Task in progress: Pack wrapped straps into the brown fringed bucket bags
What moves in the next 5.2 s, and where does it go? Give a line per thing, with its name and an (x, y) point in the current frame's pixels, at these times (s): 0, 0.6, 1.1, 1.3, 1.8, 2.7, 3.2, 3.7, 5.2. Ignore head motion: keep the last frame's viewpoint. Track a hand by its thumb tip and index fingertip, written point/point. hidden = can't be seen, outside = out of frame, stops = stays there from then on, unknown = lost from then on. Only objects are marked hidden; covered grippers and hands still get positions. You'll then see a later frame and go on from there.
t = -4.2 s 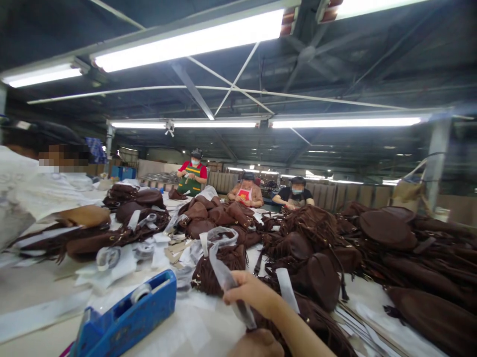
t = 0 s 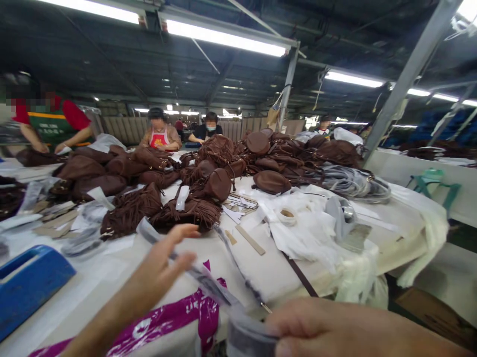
long strap wrapped in translucent white sleeve: hidden (187, 271) (173, 249) (171, 244) (161, 255) (157, 261) (157, 260) (157, 260) (162, 253)
left hand: (189, 259)/(190, 239) (125, 251)/(146, 238) (105, 236)/(123, 229) (108, 241)/(129, 223) (215, 271)/(217, 279) (214, 278)/(218, 279) (224, 279)/(222, 286) (226, 286)/(225, 287) (227, 287)/(229, 280)

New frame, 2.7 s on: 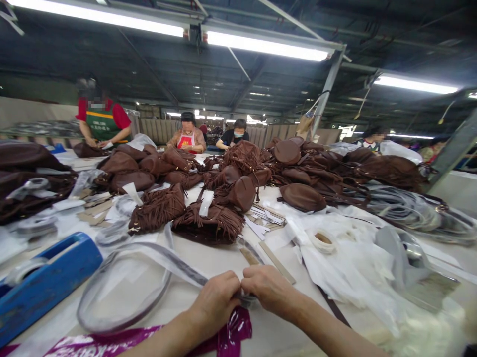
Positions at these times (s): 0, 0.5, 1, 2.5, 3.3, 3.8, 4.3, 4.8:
left hand: (233, 297)/(238, 300) (244, 301)/(242, 309) (246, 310)/(246, 311) (249, 314)/(252, 305) (246, 311)/(249, 300) (246, 312)/(256, 295) (244, 302)/(248, 300) (247, 301)/(250, 298)
right hand: (248, 289)/(249, 296) (256, 286)/(250, 289) (253, 285)/(253, 296) (253, 307)/(258, 314) (261, 305)/(261, 313) (257, 307)/(260, 314) (256, 303)/(254, 308) (259, 303)/(255, 303)

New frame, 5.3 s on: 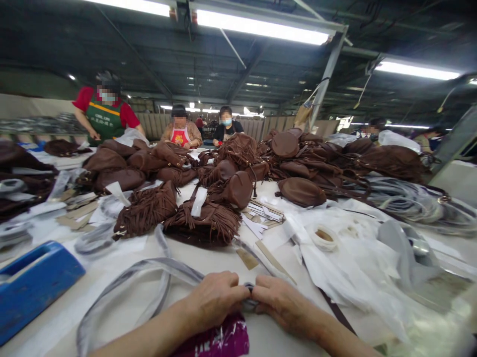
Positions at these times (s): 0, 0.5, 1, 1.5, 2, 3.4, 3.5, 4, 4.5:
long strap wrapped in translucent white sleeve: (173, 268) (171, 269) (170, 290) (174, 289) (173, 271) (175, 293) (171, 287) (182, 294) (182, 312)
left hand: (241, 306)/(243, 304) (240, 310)/(243, 307) (242, 313)/(247, 304) (245, 311)/(250, 302) (234, 309)/(239, 308) (230, 307)/(237, 300) (225, 302)/(231, 297) (243, 309)/(248, 305) (241, 315)/(247, 315)
right hand: (256, 306)/(253, 307) (255, 311)/(252, 309) (259, 314)/(256, 310) (259, 312)/(254, 308) (259, 312)/(251, 312) (256, 313)/(253, 313) (261, 314)/(259, 317) (268, 305)/(258, 305) (263, 315)/(258, 316)

